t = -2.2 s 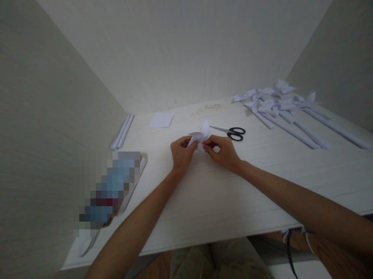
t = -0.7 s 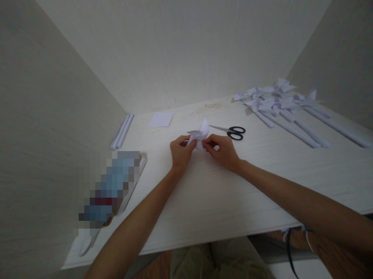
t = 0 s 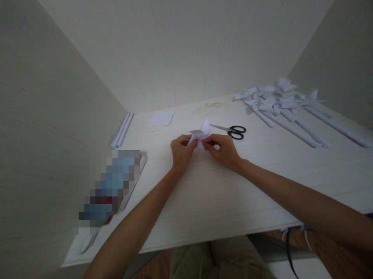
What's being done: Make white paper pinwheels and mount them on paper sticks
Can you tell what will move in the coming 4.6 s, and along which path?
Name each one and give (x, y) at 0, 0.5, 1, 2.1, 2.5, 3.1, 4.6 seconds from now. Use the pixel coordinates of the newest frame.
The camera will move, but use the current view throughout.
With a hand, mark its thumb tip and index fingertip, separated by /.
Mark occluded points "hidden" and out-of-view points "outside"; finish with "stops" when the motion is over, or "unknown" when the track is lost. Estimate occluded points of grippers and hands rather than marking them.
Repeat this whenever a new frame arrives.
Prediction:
right hand: (206, 144)/(203, 146) (204, 143)/(206, 146) (206, 143)/(205, 146) (205, 144)/(207, 147) stops

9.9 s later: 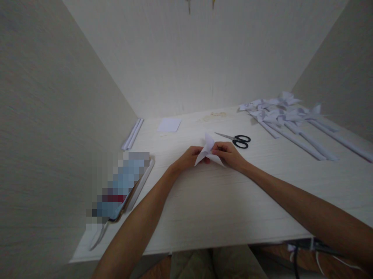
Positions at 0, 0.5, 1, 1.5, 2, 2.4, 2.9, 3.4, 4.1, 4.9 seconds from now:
white paper pinwheel: (208, 150) (201, 143) (194, 141) (186, 133) (185, 133) (187, 132) (185, 137) (187, 135) (185, 132) (199, 144)
left hand: (208, 160)/(210, 162) (201, 149)/(203, 153) (196, 144)/(196, 145) (188, 137)/(186, 141) (189, 141)/(184, 145) (190, 139)/(188, 141) (189, 139)/(187, 143) (192, 139)/(190, 140) (189, 138)/(187, 139) (200, 145)/(198, 144)
right hand: (212, 152)/(214, 156) (222, 138)/(223, 142) (233, 134)/(233, 135) (232, 134)/(232, 136) (230, 135)/(231, 136) (229, 135)/(231, 136) (229, 136)/(231, 137) (229, 136)/(231, 137) (228, 136)/(231, 137) (217, 143)/(217, 136)

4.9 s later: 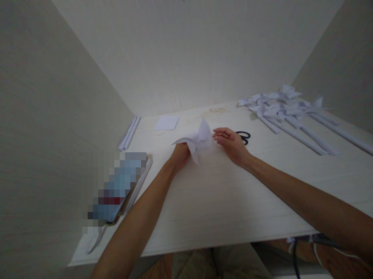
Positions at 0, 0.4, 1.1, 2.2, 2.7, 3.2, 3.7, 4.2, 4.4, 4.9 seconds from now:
white paper pinwheel: (198, 141) (207, 148) (208, 150) (215, 137) (214, 139) (215, 137) (227, 130) (222, 131) (220, 134) (219, 135)
rolled white paper stick: (132, 133) (132, 133) (132, 133) (132, 133) (137, 128) (138, 120) (199, 134) (186, 153) (190, 157) (197, 172)
left hand: (198, 142)/(197, 141) (204, 150)/(203, 153) (205, 147)/(202, 151) (144, 129)/(142, 130) (134, 133)/(133, 132) (140, 129)/(136, 124) (198, 144)/(192, 120) (196, 148)/(192, 132) (191, 138)/(196, 137) (201, 147)/(199, 141)
right hand: (216, 140)/(215, 132) (208, 156)/(206, 145) (207, 157)/(208, 148) (215, 140)/(215, 138) (212, 142)/(212, 140) (213, 140)/(214, 137) (227, 131)/(225, 132) (222, 134)/(221, 133) (219, 135)/(216, 135) (218, 136)/(216, 134)

